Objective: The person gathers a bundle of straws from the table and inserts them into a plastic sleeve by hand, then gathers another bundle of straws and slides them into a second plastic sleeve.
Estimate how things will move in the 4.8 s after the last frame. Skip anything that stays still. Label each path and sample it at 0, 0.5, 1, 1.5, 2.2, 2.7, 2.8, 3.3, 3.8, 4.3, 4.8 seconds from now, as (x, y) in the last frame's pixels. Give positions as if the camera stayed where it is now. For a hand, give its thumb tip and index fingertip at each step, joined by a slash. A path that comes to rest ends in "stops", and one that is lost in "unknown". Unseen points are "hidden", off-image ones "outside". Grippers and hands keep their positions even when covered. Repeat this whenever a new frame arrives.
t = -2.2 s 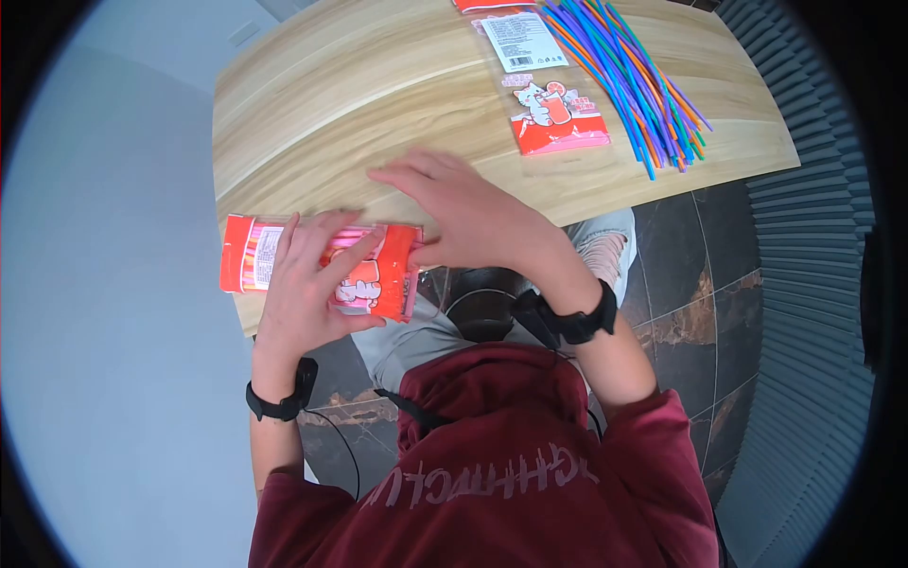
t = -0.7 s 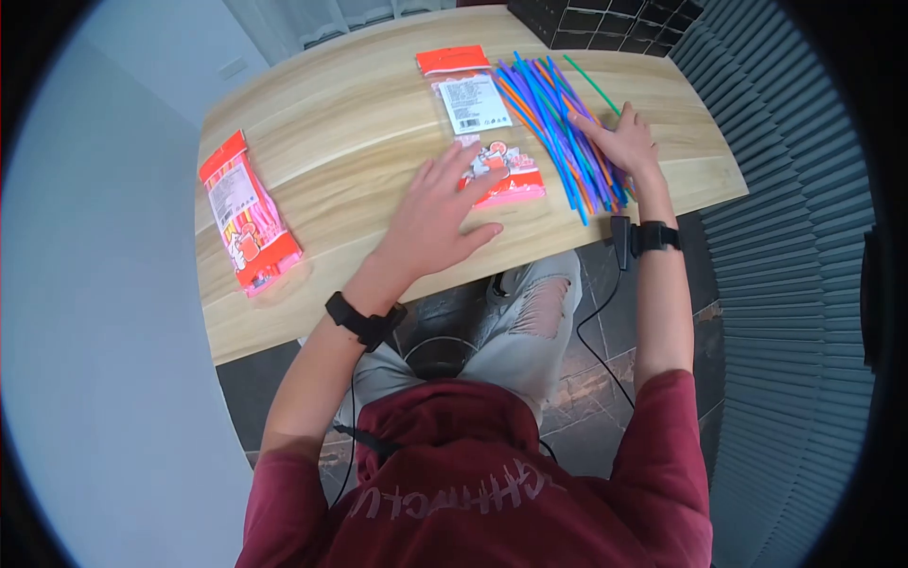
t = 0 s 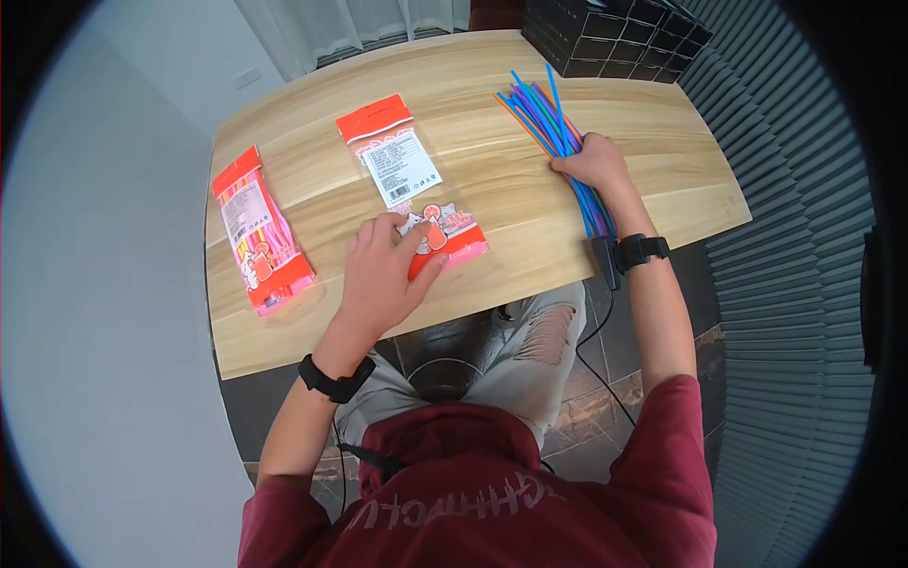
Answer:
large bundle of mostly purple and blue straws: (576, 159) (568, 146) (551, 133) (555, 131) (556, 137) (390, 269) (381, 275) (334, 271) (367, 277) (351, 284) (406, 347)
left hand: (439, 259)/(427, 227) (431, 274)/(422, 232) (430, 273)/(416, 230) (428, 273)/(411, 233) (421, 270)/(398, 221) (410, 232)/(378, 205) (388, 231)/(372, 218) (278, 227)/(290, 237) (316, 230)/(322, 236) (377, 253)/(369, 238) (474, 348)/(459, 305)
right hand: (555, 165)/(579, 156) (546, 160)/(561, 144) (541, 147)/(554, 133) (544, 142)/(559, 126) (547, 156)/(548, 145) (428, 296)/(429, 255) (415, 301)/(416, 258) (468, 263)/(465, 227) (519, 246)/(499, 217) (552, 223)/(526, 192) (374, 255)/(359, 224)

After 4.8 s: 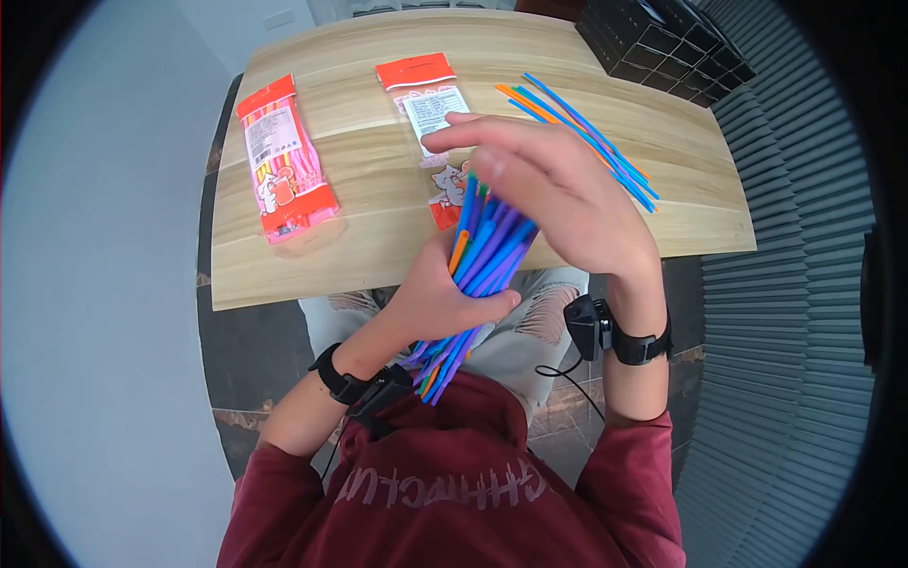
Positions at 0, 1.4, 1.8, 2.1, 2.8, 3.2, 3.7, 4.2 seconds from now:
large bundle of mostly purple and blue straws: (474, 277) (479, 305) (475, 302) (480, 301) (462, 264) (473, 277) (468, 295) (565, 288)
left hand: (512, 302)/(500, 258) (515, 319)/(508, 300) (525, 296)/(516, 291) (532, 294)/(518, 293) (511, 277)/(496, 252) (519, 278)/(506, 242) (475, 237)/(444, 214) (474, 212)/(465, 182)
right hand: (466, 170)/(440, 144) (430, 262)/(403, 231) (418, 239)/(401, 201) (415, 254)/(439, 251) (478, 303)/(524, 133) (472, 331)/(468, 267) (487, 347)/(492, 306) (554, 330)/(552, 296)

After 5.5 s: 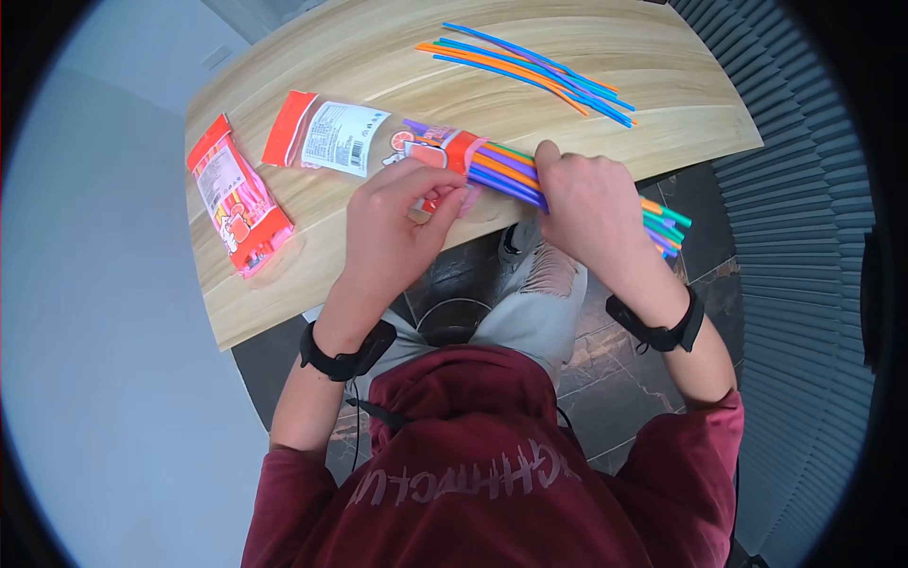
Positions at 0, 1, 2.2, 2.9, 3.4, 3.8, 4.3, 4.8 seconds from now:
clear plastic sleeve with red ends: (372, 145) (409, 118) (370, 163) (381, 165) (416, 158) (402, 157) (386, 163) (397, 165)
large bundle of mostly purple and blue straws: (546, 185) (542, 130) (506, 164) (460, 164) (446, 156) (421, 164) (407, 171) (414, 173)
left hand: (461, 192)/(455, 180) (519, 166)/(512, 151) (453, 182)/(464, 149) (468, 172)/(469, 137) (493, 171)/(507, 130) (464, 187)/(499, 130) (433, 202)/(473, 154) (446, 219)/(489, 169)
right hand: (556, 199)/(559, 176) (575, 140)/(556, 102) (574, 185)/(568, 150) (561, 176)/(551, 112) (567, 101)/(535, 49) (536, 181)/(514, 90) (536, 217)/(504, 131) (529, 204)/(489, 137)

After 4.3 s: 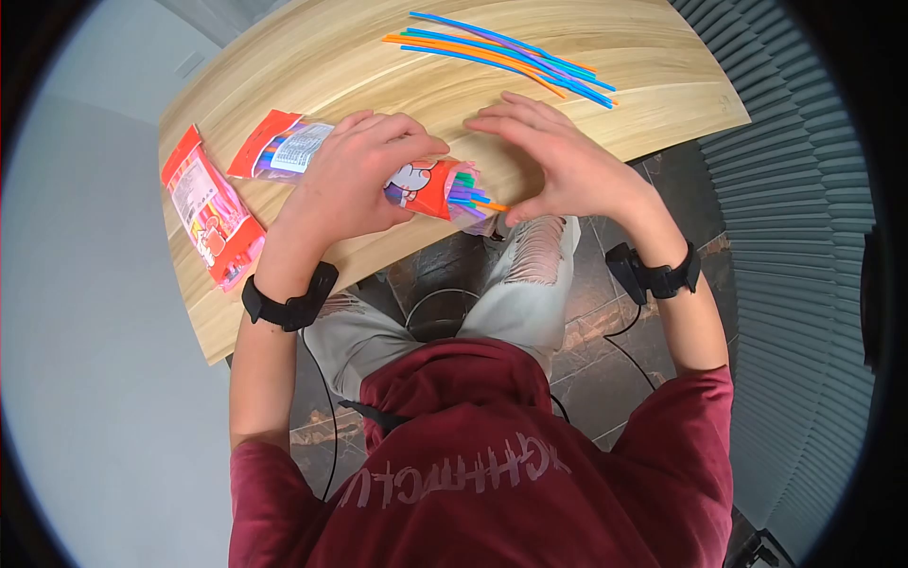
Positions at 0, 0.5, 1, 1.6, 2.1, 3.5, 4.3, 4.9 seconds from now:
small bundle of mostly blue and orange straws: (505, 54) (505, 54) (504, 51) (493, 59) (376, 136) (327, 217) (291, 217) (376, 207)
left hand: (405, 200)/(442, 148) (420, 217)/(461, 162) (415, 232)/(432, 126) (389, 212)/(387, 165) (368, 163)/(348, 120) (237, 179)/(261, 193) (267, 163)/(300, 182) (437, 231)/(418, 263)
right hand: (515, 208)/(474, 121) (507, 195)/(460, 128) (504, 64)/(510, 21) (506, 71)/(504, 61) (424, 144)/(424, 118) (485, 153)/(453, 138) (461, 159)/(409, 147) (428, 154)/(449, 68)

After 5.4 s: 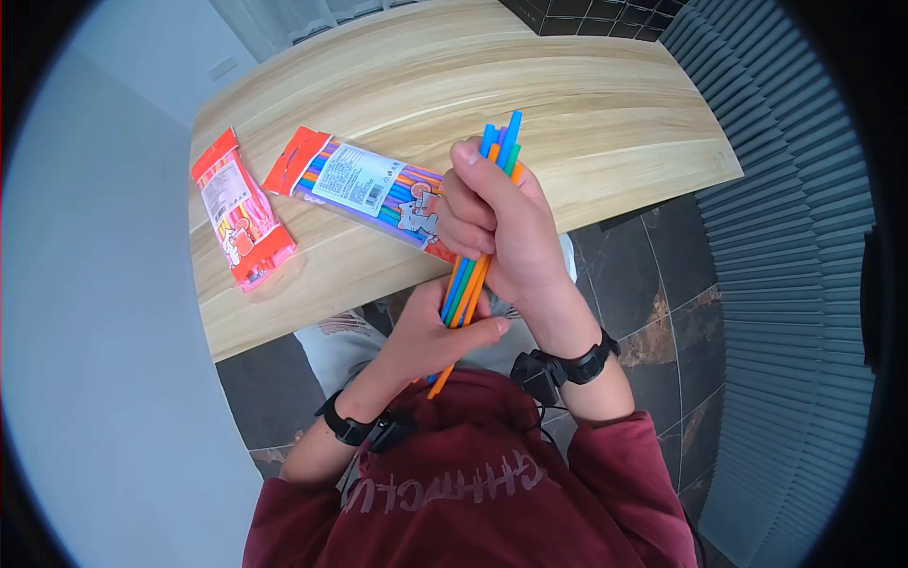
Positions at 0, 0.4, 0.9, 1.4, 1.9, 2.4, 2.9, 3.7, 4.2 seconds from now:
small bundle of mostly blue and orange straws: (474, 256) (456, 294) (465, 286) (462, 289) (387, 272) (441, 275) (557, 265) (545, 282) (530, 260)
left hand: (504, 312)/(481, 315) (483, 299)/(462, 309) (502, 288)/(484, 290) (501, 289)/(483, 295) (350, 217)/(384, 266) (361, 215)/(404, 252) (465, 237)/(453, 232) (456, 235)/(450, 220) (444, 224)/(443, 194)
right hand: (452, 154)/(454, 172) (631, 94)/(486, 66) (438, 243)/(413, 243) (449, 214)/(404, 195) (441, 330)/(444, 285) (488, 320)/(502, 299) (572, 299)/(585, 285) (572, 304)/(583, 293) (562, 285)/(573, 272)

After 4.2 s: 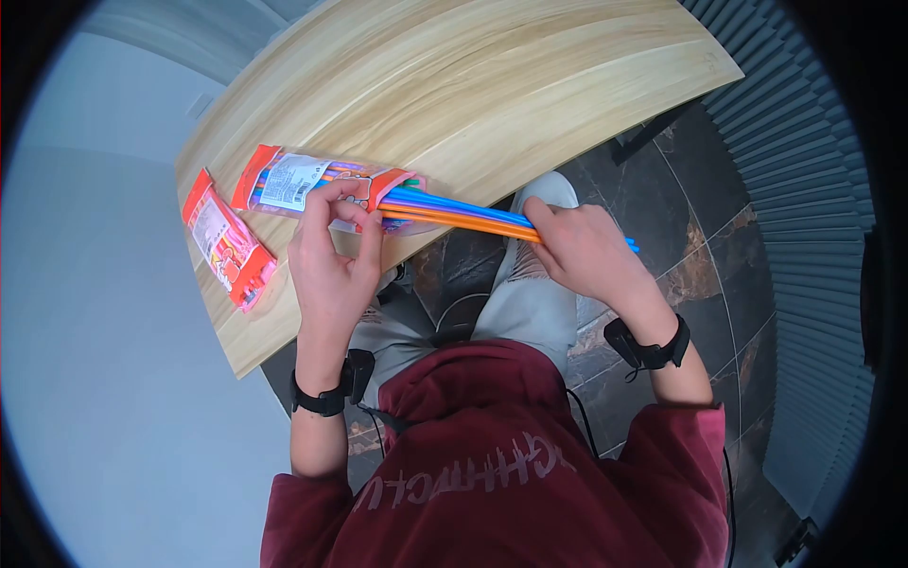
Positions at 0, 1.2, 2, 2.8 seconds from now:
clear plastic sleeve with red ends: (326, 189) (349, 192) (338, 191) (326, 207)
large bundle of mostly purple and blue straws: (338, 189) (360, 192) (351, 191) (333, 213)
small bundle of mostly blue and orange straws: (490, 222) (450, 206) (421, 198) (330, 233)
left hand: (371, 212)/(355, 184) (425, 221)/(420, 214) (406, 218)/(396, 216) (349, 278)/(341, 277)
right hand: (535, 241)/(543, 224) (459, 214)/(461, 191) (556, 189)/(576, 138) (393, 284)/(357, 217)

